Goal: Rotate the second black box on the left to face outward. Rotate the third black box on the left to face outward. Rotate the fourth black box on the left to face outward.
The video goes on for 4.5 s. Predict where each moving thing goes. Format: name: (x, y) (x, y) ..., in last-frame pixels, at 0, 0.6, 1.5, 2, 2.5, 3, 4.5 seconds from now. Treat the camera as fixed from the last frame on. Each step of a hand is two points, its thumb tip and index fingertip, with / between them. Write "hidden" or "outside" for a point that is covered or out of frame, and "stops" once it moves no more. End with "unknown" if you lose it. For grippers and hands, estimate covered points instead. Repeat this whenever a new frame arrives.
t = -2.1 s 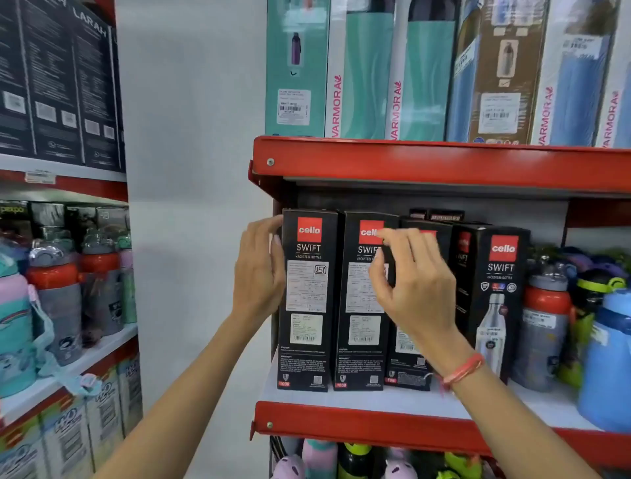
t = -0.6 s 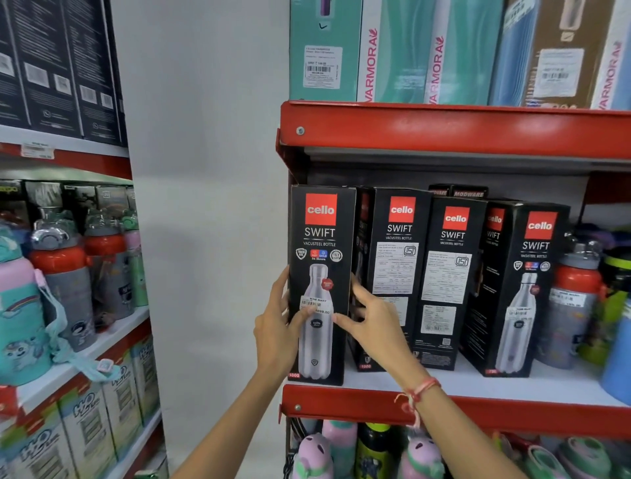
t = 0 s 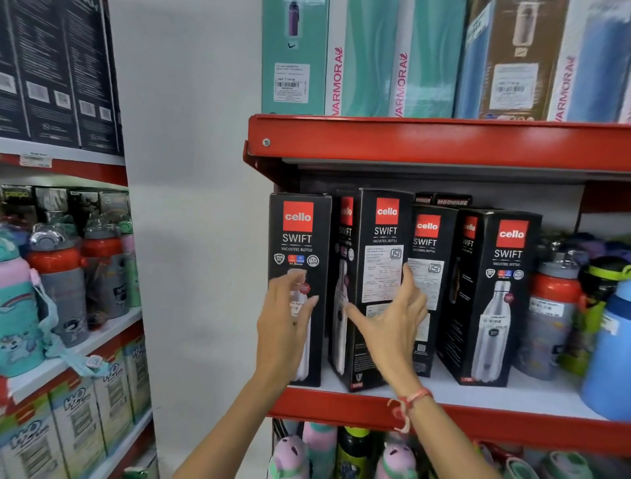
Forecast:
black Cello Swift bottle box: (424, 289) (424, 289) (414, 287) (431, 288) (443, 291) (429, 295) (428, 298)
left hand: (313, 297)/(303, 272) (386, 326)/(348, 270) (357, 331)/(339, 276) (381, 332)/(392, 296) (426, 329)/(406, 293) (444, 343)/(403, 294) (477, 333)/(466, 303)
right hand: (343, 305)/(403, 263) (395, 315)/(406, 252) (414, 305)/(410, 281) (406, 319)/(445, 294) (446, 319)/(487, 271) (444, 331)/(458, 269) (472, 323)/(528, 296)

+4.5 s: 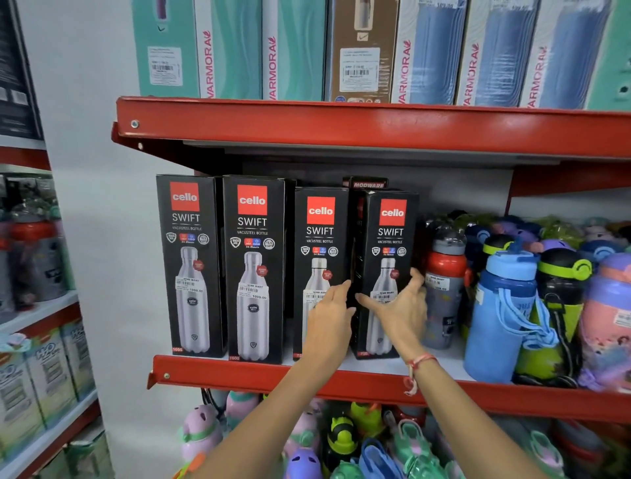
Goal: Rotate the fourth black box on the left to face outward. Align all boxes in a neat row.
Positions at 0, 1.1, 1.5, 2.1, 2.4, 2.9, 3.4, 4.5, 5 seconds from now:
left hand: (351, 303)/(347, 276) (142, 311)/(161, 288) (146, 328)/(152, 304) (222, 340)/(217, 313) (222, 340)/(220, 322) (310, 336)/(289, 309) (300, 347)/(286, 325) (292, 346)/(289, 323) (376, 318)/(358, 303)
right hand: (356, 296)/(412, 270) (185, 335)/(223, 296) (198, 337)/(223, 301) (260, 350)/(279, 308) (267, 358)/(276, 313) (322, 338)/(341, 300) (312, 332)/(337, 307) (337, 352)/(341, 315) (393, 311)/(408, 292)

